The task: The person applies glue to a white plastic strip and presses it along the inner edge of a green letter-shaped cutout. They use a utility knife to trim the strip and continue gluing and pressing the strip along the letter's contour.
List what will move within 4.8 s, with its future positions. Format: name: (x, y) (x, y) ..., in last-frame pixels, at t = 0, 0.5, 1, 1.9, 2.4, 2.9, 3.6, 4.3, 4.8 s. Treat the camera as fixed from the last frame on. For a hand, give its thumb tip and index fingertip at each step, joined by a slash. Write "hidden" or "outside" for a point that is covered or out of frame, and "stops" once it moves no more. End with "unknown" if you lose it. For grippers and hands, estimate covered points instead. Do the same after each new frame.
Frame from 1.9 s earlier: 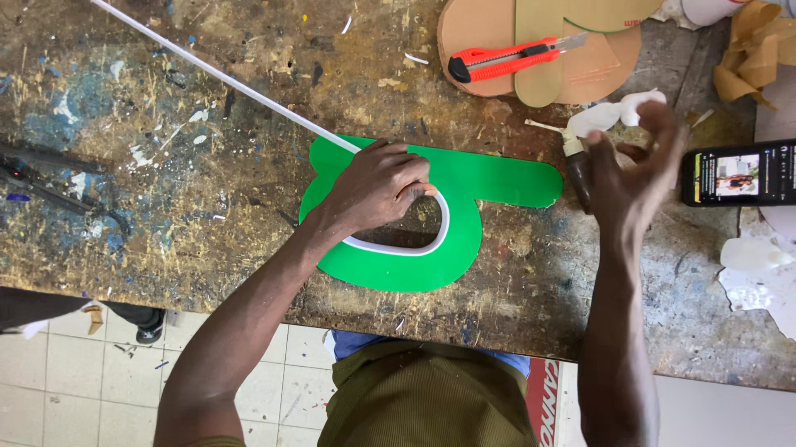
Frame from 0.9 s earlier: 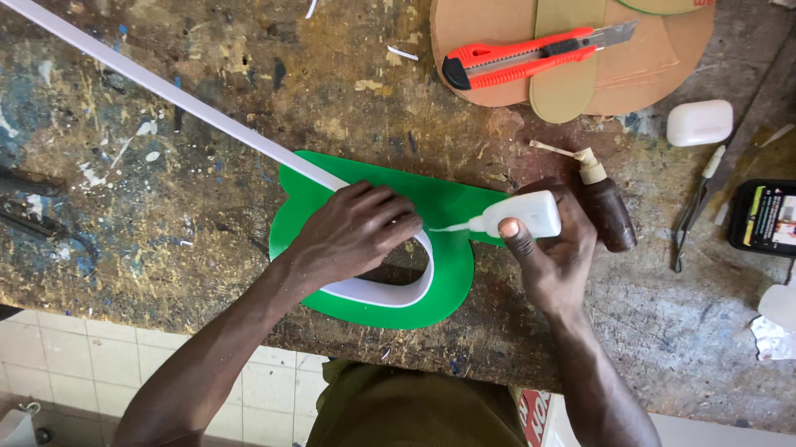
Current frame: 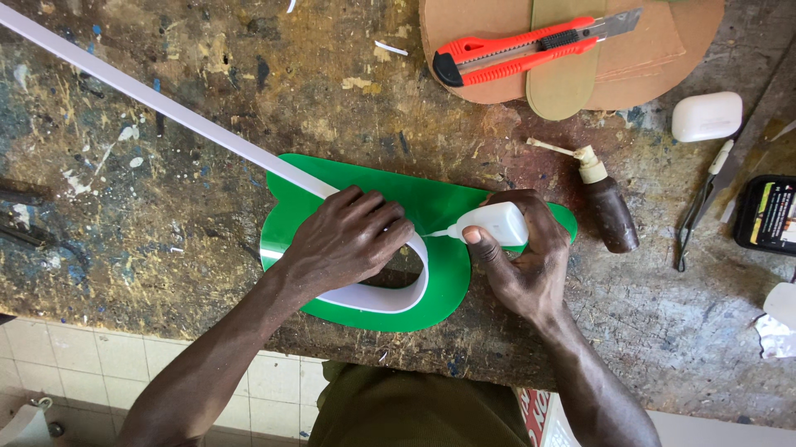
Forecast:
green letter cutout: (429, 211) (430, 211) (430, 212) (444, 235) (440, 231) (437, 235) (435, 232) (435, 235) (432, 221)
long white plastic strip: (249, 151) (250, 151) (242, 148) (197, 152) (193, 145) (226, 155) (241, 158) (232, 162) (229, 160)
white glue bottle: (491, 225) (491, 228) (487, 235) (641, 148) stops
brown spray bottle: (607, 209) (607, 209) (607, 209) (607, 209) (592, 209) (566, 224) (533, 245) (524, 249) (612, 223)
left hand: (401, 226)/(391, 237) (398, 229)/(391, 238) (397, 228)/(390, 234) (399, 231)/(393, 232) (400, 230)/(401, 223) stops
right hand: (470, 232)/(492, 213) (467, 230)/(490, 216) (461, 246)/(481, 231) (639, 173)/(684, 134) (570, 218)/(600, 182) (534, 234)/(558, 211) (529, 266)/(518, 244) (498, 245)/(521, 262) (440, 261)/(436, 260)

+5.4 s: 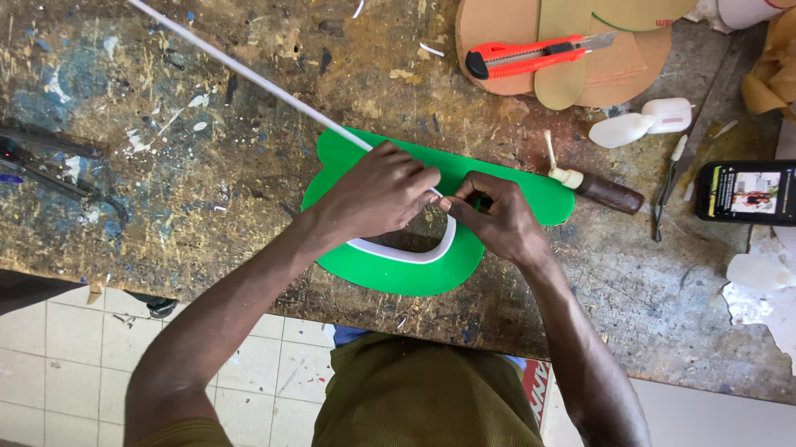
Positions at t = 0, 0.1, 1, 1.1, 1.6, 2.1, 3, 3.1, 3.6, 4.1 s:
green letter cutout: (456, 174) (457, 174) (460, 173) (460, 173) (458, 175) (456, 174) (456, 172) (458, 173) (467, 175) (483, 161)
long white plastic strip: (317, 117) (328, 115) (266, 139) (264, 148) (256, 152) (250, 151) (232, 154) (234, 155) (234, 162) (237, 174)
orange utility knife: (531, 56) (531, 56) (531, 56) (531, 56) (531, 56) (531, 56) (531, 56) (531, 56) (520, 55) (500, 75)
left hand: (429, 196)/(436, 180) (422, 189)/(437, 176) (426, 190)/(435, 184) (426, 192)/(435, 183) (428, 195)/(431, 181) (424, 194)/(433, 178) (383, 191)/(392, 199) (383, 190)/(390, 201) (379, 185)/(402, 185) (396, 184)/(410, 185)
right hand: (444, 205)/(454, 205) (445, 203)/(455, 206) (444, 200)/(454, 207) (443, 198)/(454, 206) (439, 270)/(444, 191) (432, 270)/(433, 191) (430, 272)/(432, 190) (431, 274)/(433, 193) (531, 96)/(532, 38) (505, 99)/(500, 58)

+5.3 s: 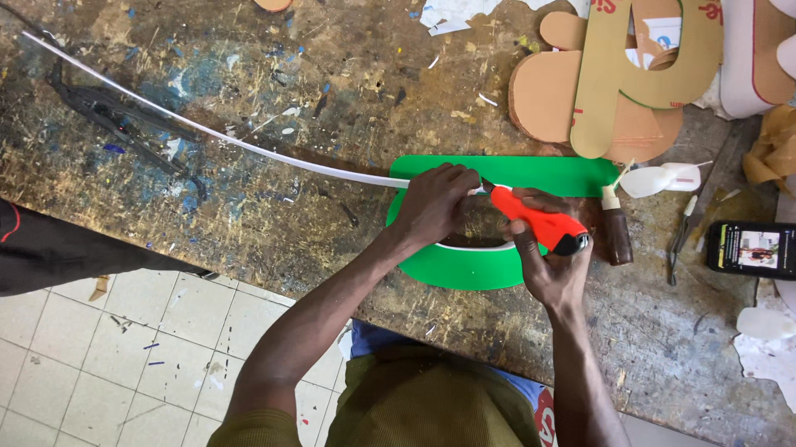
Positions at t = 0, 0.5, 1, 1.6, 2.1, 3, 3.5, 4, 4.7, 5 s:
green letter cutout: (504, 174) (521, 177) stops
long white plastic strip: (306, 165) (321, 168) (327, 169) (324, 168) (321, 166) (321, 167) (339, 168) (341, 169) (327, 168) (326, 167)
orange utility knife: (532, 219) (532, 232) (579, 235) (532, 221) (520, 217) (525, 220) (523, 223) (508, 224) (503, 235) (505, 235)
left hand: (477, 196)/(479, 191) (473, 195)/(481, 189) (464, 196)/(472, 191) (466, 195)/(476, 190) (466, 194)/(472, 190) (456, 206)/(474, 194) stops
right hand: (510, 217)/(513, 214) (525, 226)/(516, 228) (553, 229)/(578, 216) (512, 215)/(524, 209) (503, 213)/(512, 205) (511, 218)/(512, 203) (509, 220)/(512, 200) (498, 222)/(500, 205) (491, 226)/(492, 214) (492, 226)/(494, 212)

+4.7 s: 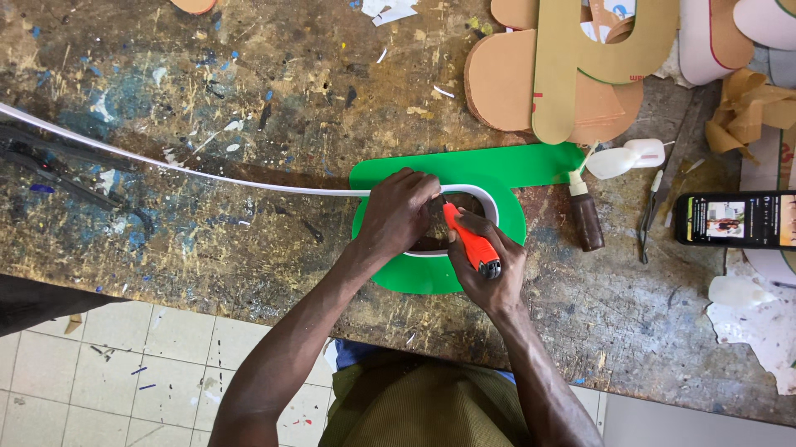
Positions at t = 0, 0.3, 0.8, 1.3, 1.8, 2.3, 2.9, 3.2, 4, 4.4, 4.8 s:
orange utility knife: (470, 240) (472, 242) (473, 245) (503, 252) (485, 234) (482, 227) (481, 222) (476, 222) (475, 242) (524, 242) (489, 224)
right hand: (456, 232)/(456, 221) (457, 234)/(457, 221) (456, 236)/(458, 223) (485, 243)/(490, 233) (472, 229)/(472, 217) (467, 226)/(469, 214) (465, 218)/(465, 206) (458, 217)/(459, 207) (461, 234)/(462, 225) (497, 234)/(509, 226) (472, 221)/(473, 211)

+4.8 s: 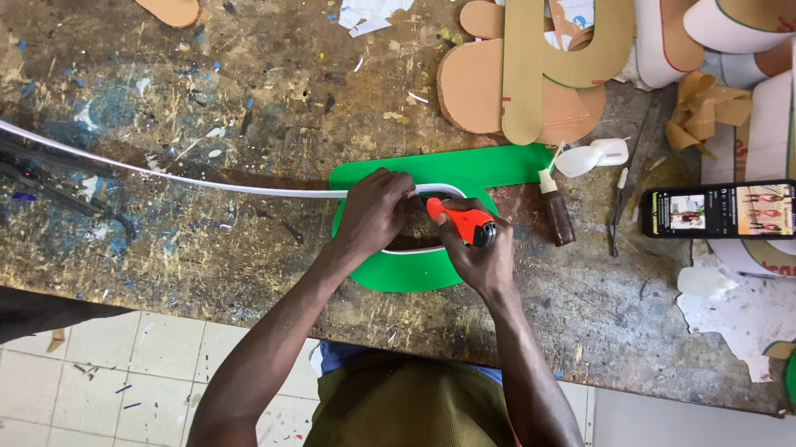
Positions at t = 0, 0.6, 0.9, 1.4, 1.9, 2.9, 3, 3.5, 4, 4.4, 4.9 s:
long white plastic strip: (257, 190) (264, 187) (262, 189) (253, 189) (252, 188) (274, 186) (275, 187) (263, 188) (252, 189) stops
orange utility knife: (460, 220) (446, 221) (442, 230) (445, 238) (490, 234) (447, 223) (443, 227) (440, 233) (441, 234) (489, 233) (470, 232)
right hand: (445, 217)/(445, 207) (432, 218)/(433, 208) (427, 221)/(428, 211) (426, 229)/(429, 221) (467, 219)/(475, 207) (435, 220)/(436, 210) (428, 220)/(429, 211) (424, 225)/(426, 216) (424, 225)/(425, 217) (458, 212)/(468, 200) (451, 227)/(455, 217)

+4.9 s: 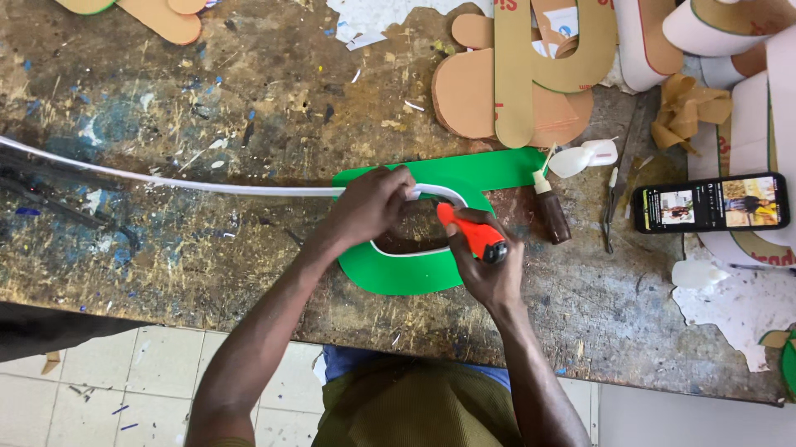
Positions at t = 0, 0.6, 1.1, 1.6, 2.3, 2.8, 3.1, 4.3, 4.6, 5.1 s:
green letter cutout: (454, 176) (463, 177) (448, 185) (449, 179) (446, 186) (452, 195) (450, 192) (440, 215) (428, 195) (418, 191)
long white plastic strip: (255, 190) (272, 147) (290, 69) (295, 69) (295, 85) (358, 59) (357, 72) (295, 129) stops
orange utility knife: (471, 231) (480, 140) (475, 146) stops
left hand: (408, 194)/(410, 192) (399, 184)/(427, 179) (395, 202)/(412, 198) (394, 181)/(400, 179) (400, 189)/(408, 172) (414, 158)/(403, 151) (373, 126)/(367, 111) (398, 219)/(405, 207) (392, 222)/(400, 216) (389, 221)/(397, 218)
right hand: (453, 227)/(457, 217) (462, 151)/(478, 117) (436, 219)/(421, 204) (435, 210)/(421, 200) (441, 217)/(426, 209) (446, 229)/(432, 218) (442, 221)/(429, 211) (431, 221)/(418, 200) (434, 221)/(422, 209) (425, 217)/(422, 210)

